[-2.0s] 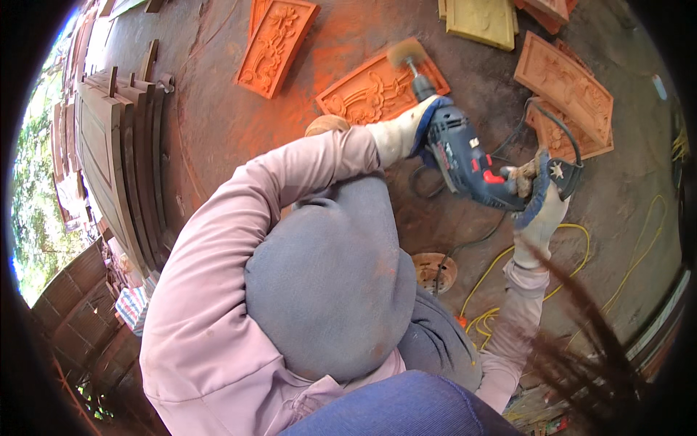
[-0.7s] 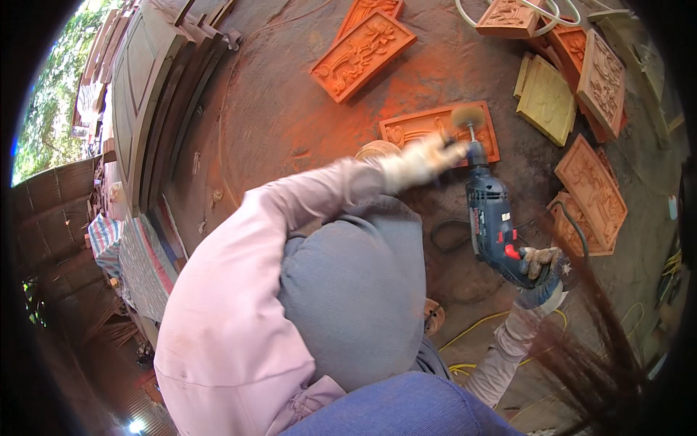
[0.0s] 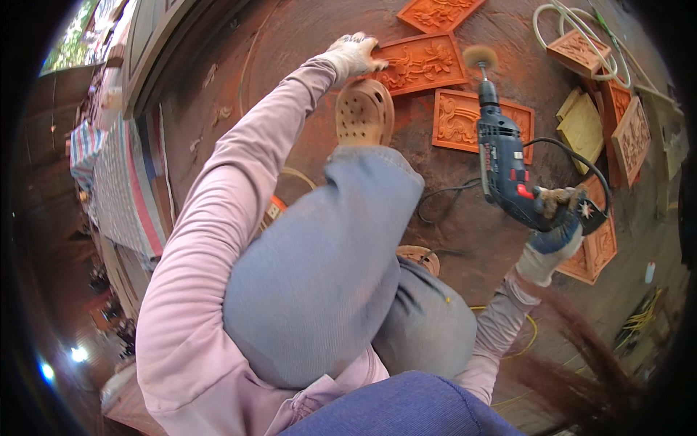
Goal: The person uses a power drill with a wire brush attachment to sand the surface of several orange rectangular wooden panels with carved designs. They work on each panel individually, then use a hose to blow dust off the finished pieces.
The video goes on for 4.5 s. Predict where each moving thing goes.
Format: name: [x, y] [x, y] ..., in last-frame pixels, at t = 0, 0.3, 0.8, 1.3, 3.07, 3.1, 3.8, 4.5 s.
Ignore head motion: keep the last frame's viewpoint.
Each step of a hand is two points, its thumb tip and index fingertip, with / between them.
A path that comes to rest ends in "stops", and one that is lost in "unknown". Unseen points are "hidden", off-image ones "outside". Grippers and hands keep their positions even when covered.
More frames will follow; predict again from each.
dark blue power drill with brush attachment: [504, 163] [445, 163] [437, 172] [452, 150] [474, 135] [474, 132] [462, 165] [431, 167]
left hand: [387, 64]/[374, 42] [425, 113]/[429, 145] [427, 128]/[435, 146] [441, 111]/[446, 123] [469, 93]/[471, 104] [471, 92]/[474, 104] [457, 124]/[458, 132] [430, 129]/[435, 136]
right hand: [581, 198]/[564, 199] [524, 179]/[508, 182] [511, 171]/[499, 183] [519, 164]/[505, 172] [540, 145]/[526, 148] [539, 143]/[527, 145] [528, 188]/[518, 184] [497, 184]/[498, 182]

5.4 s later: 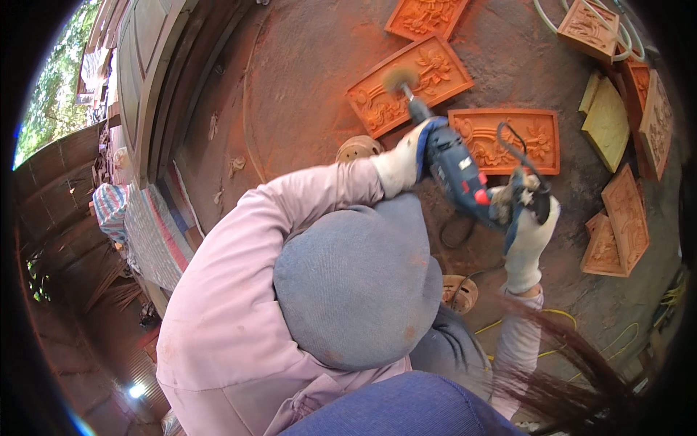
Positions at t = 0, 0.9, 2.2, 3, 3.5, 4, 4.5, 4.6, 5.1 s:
dark blue power drill with brush attachment: [455, 167] [485, 166] [510, 121] [485, 196] [458, 211] [497, 203] [516, 207] [495, 206] [470, 201]
orange carved wooden panel: [408, 84] [408, 84] [394, 78] [363, 111] [363, 111] [383, 110] [387, 100] [379, 101] [379, 101]
left hand: [440, 123]/[449, 132] [470, 114]/[475, 120] [380, 85]/[357, 66] [446, 145]/[465, 171] [453, 155]/[463, 171] [363, 131]/[395, 76] [423, 125]/[387, 112] [434, 142]/[441, 148] [445, 142]/[454, 151]
right hand: [522, 186]/[512, 187] [551, 202]/[545, 193] [603, 179]/[581, 177] [584, 245]/[561, 251] [535, 229]/[519, 248] [578, 252]/[556, 253] [587, 263]/[568, 264] [573, 255]/[553, 253] [537, 207]/[528, 206]

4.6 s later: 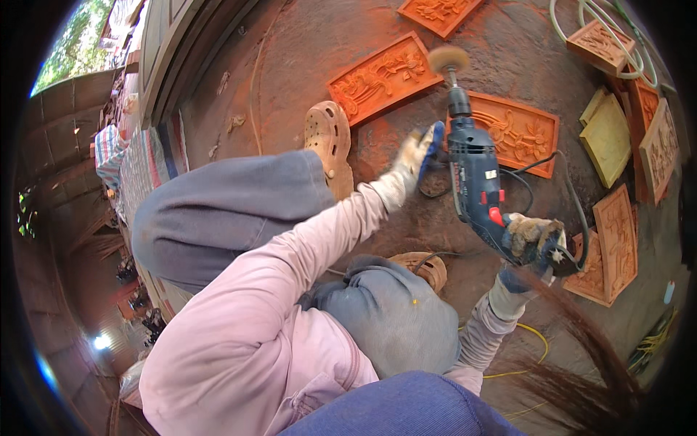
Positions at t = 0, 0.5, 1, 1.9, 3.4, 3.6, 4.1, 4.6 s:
dark blue power drill with brush attachment: [476, 178] [454, 180] [449, 157] [432, 121] [437, 135] [435, 137] [420, 160] [437, 174]
left hand: [430, 122]/[437, 132] [440, 123]/[448, 135] [444, 102]/[449, 112] [413, 75]/[421, 84] [421, 91]/[428, 98] [418, 94]/[426, 99] [397, 119]/[405, 125] [417, 126]/[425, 133]
right hand: [556, 243]/[534, 240] [521, 191]/[512, 189] [522, 171]/[506, 176] [496, 114]/[485, 121] [508, 124]/[500, 133] [511, 125]/[502, 141] [489, 148]/[481, 149] [507, 176]/[498, 172]

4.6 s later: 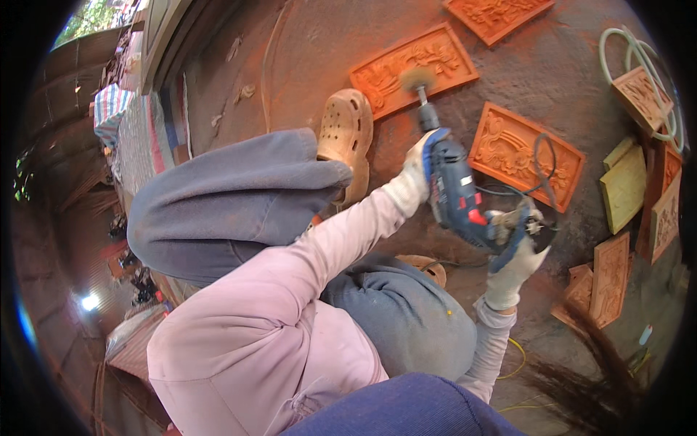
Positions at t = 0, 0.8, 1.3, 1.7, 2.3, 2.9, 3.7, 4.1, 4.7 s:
dark blue power drill with brush attachment: [455, 191] [452, 167] [477, 149] [451, 150] [501, 107] [477, 124] [533, 191] [463, 187] [451, 182]
left hand: [439, 131]/[446, 140] [440, 108]/[445, 119] [472, 90]/[477, 100] [456, 91]/[457, 100] [468, 53]/[484, 65] [436, 71]/[449, 81] [407, 67]/[390, 85] [458, 127]/[465, 136] [444, 122]/[446, 129]
right hand: [527, 216]/[519, 208] [525, 182]/[514, 182] [544, 178]/[530, 177] [511, 186]/[501, 181] [574, 84]/[564, 97] [554, 118]/[542, 124] [593, 268]/[574, 263] [526, 223]/[517, 215] [517, 206]/[501, 207]

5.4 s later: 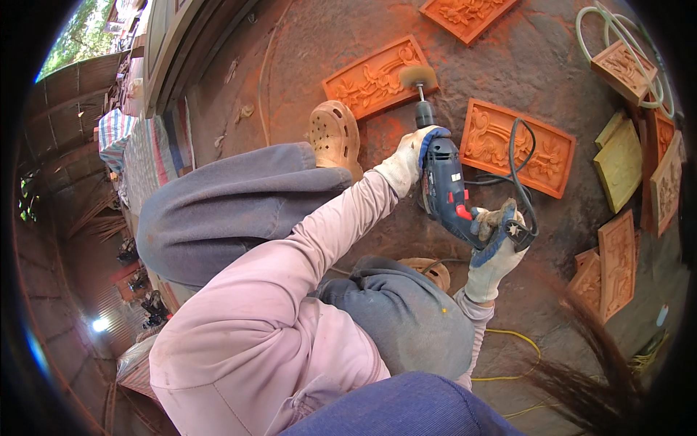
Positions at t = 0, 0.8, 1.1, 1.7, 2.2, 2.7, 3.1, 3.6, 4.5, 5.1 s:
dark blue power drill with brush attachment: [446, 185] [456, 168] [445, 147] [498, 86] [489, 108] [532, 188] [579, 241] [546, 208] [404, 188] [452, 178]
orange carved wooden panel: [380, 78] [380, 78] [380, 78] [380, 78] [380, 78] [386, 78] [485, 76] [551, 104] stops
orange carved wooden panel: [469, 12] [469, 12] [469, 12] [469, 12] [469, 12] [469, 12] [469, 12] [462, 2] [395, 72] [395, 72]
left hand: [441, 130]/[443, 134] [444, 112]/[448, 119] [437, 97]/[440, 104] [458, 53]/[471, 60] [448, 79]/[462, 82] [420, 101]/[391, 55] [495, 116]/[478, 51] [458, 43]/outside [389, 140]/[398, 144] [443, 118]/[449, 124]
right hand: [513, 210]/[498, 212] [528, 179]/[512, 185] [517, 155]/[499, 168] [547, 31]/[541, 42] [533, 40]/[528, 54] [602, 271]/[577, 273] [595, 351]/[576, 337] [592, 317]/[568, 311] [469, 186]/[456, 190] [525, 201]/[503, 213]

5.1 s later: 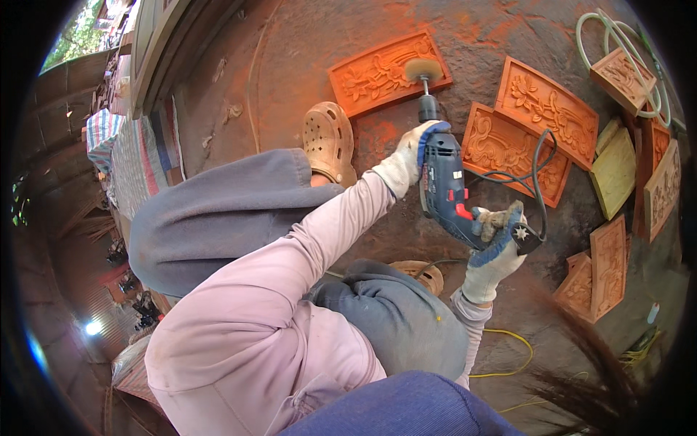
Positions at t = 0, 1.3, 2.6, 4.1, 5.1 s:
dark blue power drill with brush attachment: [445, 185] [438, 191] [450, 141] [442, 163] [386, 122]
left hand: [437, 123]/[442, 128] [424, 132]/[431, 138] [433, 86]/[439, 93] [436, 104]/[438, 110] [357, 84]/[367, 90]
right hand: [519, 210]/[497, 221] [511, 211]/[494, 223] [518, 155]/[506, 155] [516, 189]/[496, 197] [434, 91]/[423, 98]

